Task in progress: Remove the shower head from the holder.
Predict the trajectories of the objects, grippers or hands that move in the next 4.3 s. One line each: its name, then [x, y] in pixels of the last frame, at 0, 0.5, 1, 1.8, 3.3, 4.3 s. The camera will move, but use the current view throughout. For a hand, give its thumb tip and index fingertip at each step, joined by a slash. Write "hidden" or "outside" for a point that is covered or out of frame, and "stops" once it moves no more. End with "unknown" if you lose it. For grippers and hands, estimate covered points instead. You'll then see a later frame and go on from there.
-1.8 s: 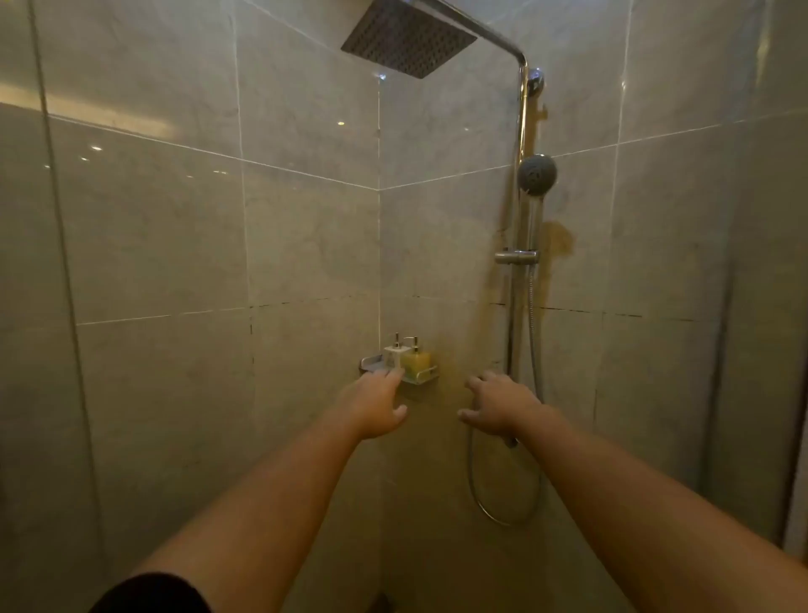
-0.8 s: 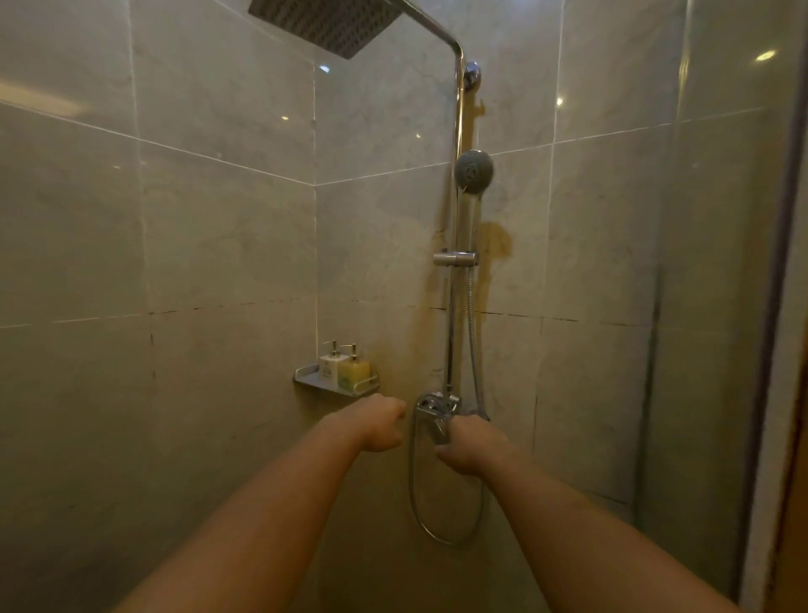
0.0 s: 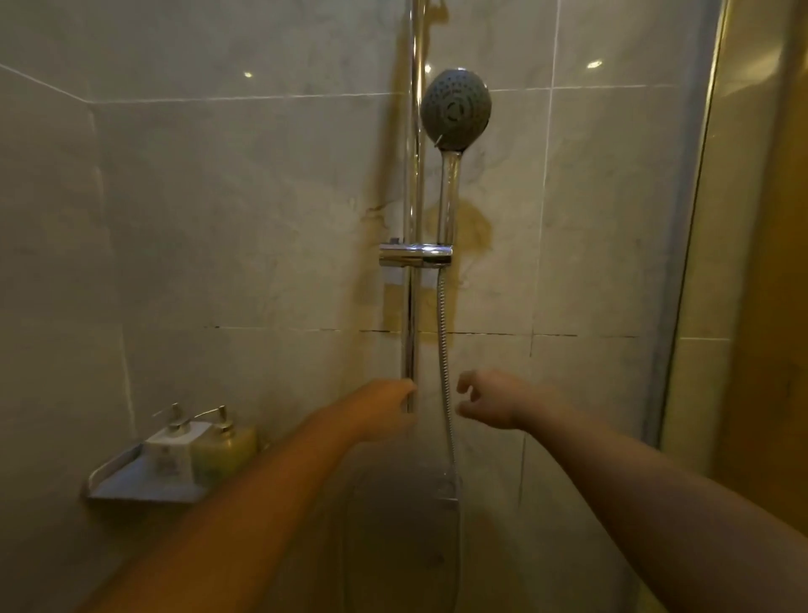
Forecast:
chrome handheld shower head: [452, 148] [452, 148] [452, 149] [447, 140] [468, 306] [461, 440]
flexible metal shower hose: [451, 442] [451, 442] [451, 442] [451, 374] [443, 559] outside
left hand: [417, 415]/[419, 396] [450, 360]/[442, 323] [454, 342]/[431, 297] [458, 323]/[461, 315] [465, 429]/[465, 415] [465, 564]/[475, 596]
right hand: [454, 404]/[458, 388] [450, 285]/[463, 259] [452, 211]/[471, 207] [438, 205]/[445, 189] [449, 368]/[458, 344] [444, 460]/[448, 473]

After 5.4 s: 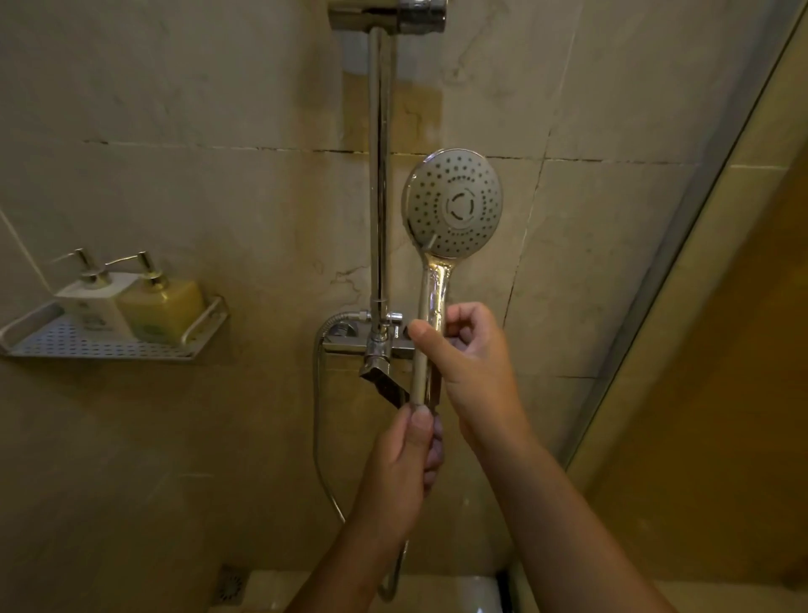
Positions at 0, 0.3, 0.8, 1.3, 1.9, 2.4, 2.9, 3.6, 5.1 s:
chrome handheld shower head: [439, 262] [440, 255] [458, 274] [453, 277] [479, 283] [469, 287] [484, 280] [484, 268] [457, 272]
flexible metal shower hose: [336, 508] [333, 505] [342, 524] [345, 532] [341, 545] [342, 553] [341, 561] [346, 551] [343, 542]
left hand: [427, 409]/[444, 433] [426, 407]/[443, 435] [446, 421]/[460, 449] [445, 430]/[459, 462] [460, 439]/[471, 470] [463, 446]/[477, 475] [463, 451]/[478, 479] [469, 440]/[478, 463] [467, 437]/[474, 459]
right hand: [411, 326]/[433, 319] [434, 317]/[429, 296] [445, 307]/[432, 307] [464, 314]/[441, 310] [478, 316]/[456, 312] [463, 311]/[441, 305] [479, 298]/[473, 297] [488, 293]/[472, 285] [461, 295]/[432, 292]

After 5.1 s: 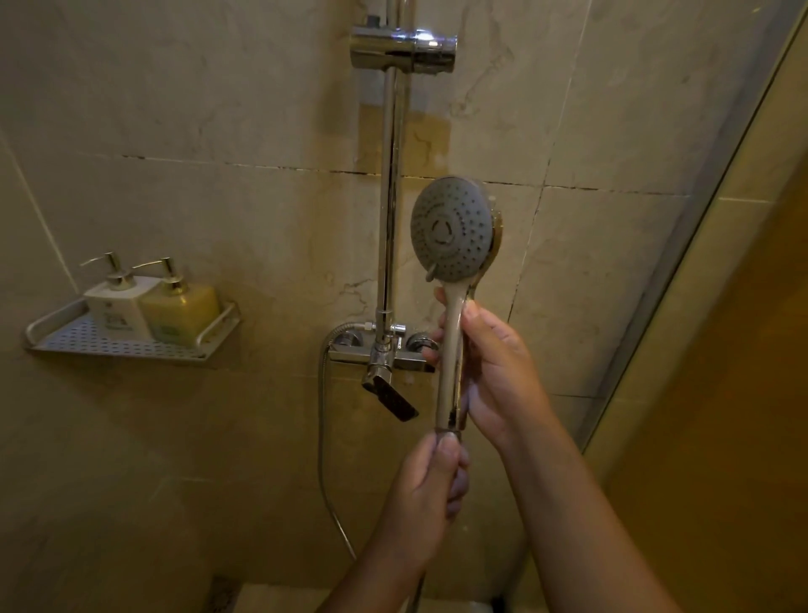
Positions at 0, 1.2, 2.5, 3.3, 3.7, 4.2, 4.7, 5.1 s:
chrome handheld shower head: [457, 286] [474, 289] [464, 291] [490, 289] [491, 284] [527, 283] [561, 278] [570, 231]
flexible metal shower hose: [341, 531] [353, 531] [347, 532] [352, 527] [354, 532] [430, 516] [461, 449] [480, 386]
left hand: [460, 437]/[467, 461] [479, 440]/[486, 460] [470, 432]/[478, 454] [471, 427]/[477, 454] [482, 439]/[486, 461] [476, 408]/[494, 384] [515, 343]/[532, 287] [536, 278]/[555, 255]
right hand: [459, 306]/[433, 303] [484, 300]/[455, 307] [461, 306]/[446, 313] [473, 310]/[449, 307] [459, 320]/[457, 304] [481, 335]/[489, 332] [521, 322]/[519, 324] [521, 263]/[521, 286]

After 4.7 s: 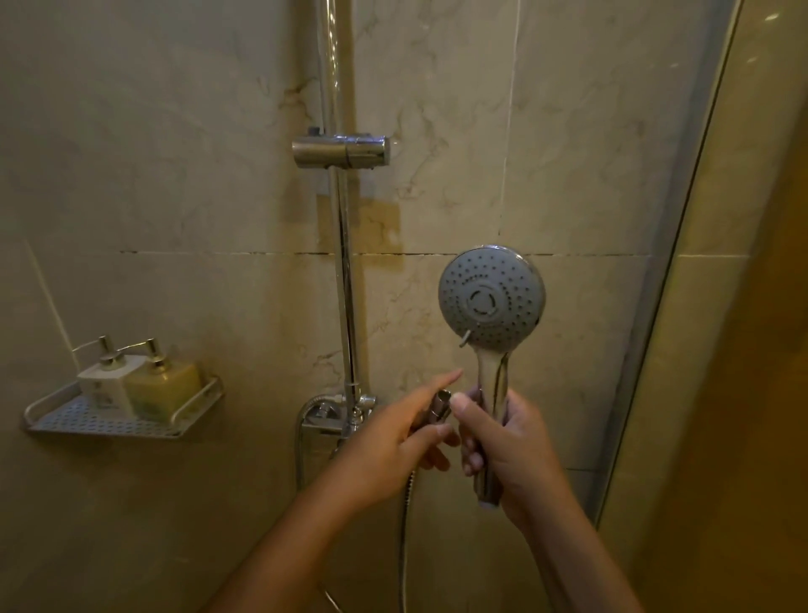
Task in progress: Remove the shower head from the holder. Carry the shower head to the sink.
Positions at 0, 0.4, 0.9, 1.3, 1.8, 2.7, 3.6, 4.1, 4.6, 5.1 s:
chrome handheld shower head: [492, 354] [499, 305] [423, 152] [430, 74] outside [396, 79] [462, 198] [462, 336] [541, 597] hidden
flexible metal shower hose: [404, 543] [427, 471] [385, 355] [382, 303] [386, 290] [388, 259] [381, 326] [381, 326] [381, 326] hidden
left hand: [449, 424]/[463, 364] [466, 355]/[487, 329] [397, 239]/[395, 191] [383, 227]/[396, 199] [385, 223]/[386, 199] [384, 294]/[392, 283] [451, 302]/[457, 286] [435, 436]/[454, 428] outside unknown
right hand: [452, 402]/[455, 402] [452, 340]/[456, 362] [389, 185]/[399, 213] [387, 115]/[402, 140] [363, 47]/[373, 72] [370, 127]/[377, 143] [454, 214]/[435, 219] [449, 351]/[466, 327] [514, 603]/[560, 565] unknown

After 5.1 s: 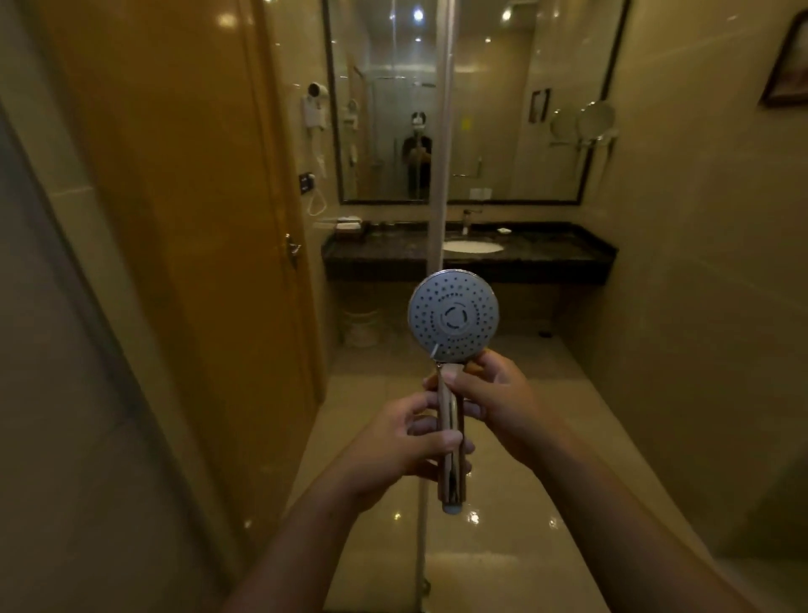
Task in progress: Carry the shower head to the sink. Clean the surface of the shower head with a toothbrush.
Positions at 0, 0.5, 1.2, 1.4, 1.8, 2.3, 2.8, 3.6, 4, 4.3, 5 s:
chrome handheld shower head: [451, 365] [569, 341] [534, 307] [522, 295] [520, 278] [495, 259] [437, 234] [430, 221] [424, 223] [414, 223] [399, 234]
left hand: [460, 436]/[463, 405] [583, 388]/[587, 371] [540, 336]/[545, 337] [528, 321]/[534, 320] [532, 296]/[533, 296] [504, 271]/[506, 269] [442, 243]/[443, 243] [433, 226]/[434, 224] [426, 224]/[427, 225] [415, 223]/[416, 225] [401, 234]/[401, 236]
right hand: [444, 375]/[439, 354] [563, 349]/[560, 330] [531, 309]/[528, 304] [520, 297]/[517, 290] [519, 280]/[514, 277] [493, 261]/[489, 259] [437, 236]/[434, 234] [430, 222]/[428, 222] [425, 223]/[423, 224] [414, 224]/[413, 225] [411, 239]/[416, 241]

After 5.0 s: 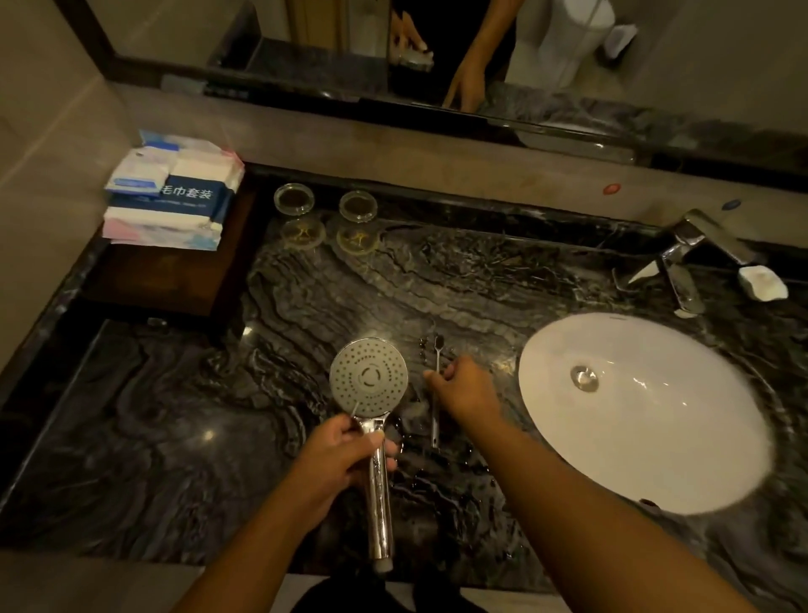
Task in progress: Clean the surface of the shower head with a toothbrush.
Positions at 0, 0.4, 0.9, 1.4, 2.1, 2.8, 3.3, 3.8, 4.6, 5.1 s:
chrome handheld shower head: [371, 422] [370, 424] [421, 418] [459, 416] [477, 422] [467, 437] [467, 430] [477, 422] [468, 416] [452, 413]
white toothbrush: [436, 394] [435, 395] [499, 397] [527, 391] [525, 389] [531, 384] [527, 388] [519, 404] [510, 413] [529, 380]
left hand: [380, 437]/[381, 425] [379, 439]/[381, 423] [430, 432]/[431, 420] [466, 425]/[471, 420] [483, 418]/[484, 431] [474, 442]/[475, 450] [475, 434]/[480, 438] [484, 423]/[486, 427] [470, 422]/[476, 431] [458, 417]/[463, 428]
right hand: [426, 370]/[444, 376] [432, 378]/[437, 386] [492, 375]/[488, 386] [520, 383]/[519, 406] [517, 380]/[519, 418] [521, 371]/[529, 410] [516, 375]/[522, 417] [512, 397]/[521, 439] [502, 408]/[510, 448] [523, 371]/[528, 413]

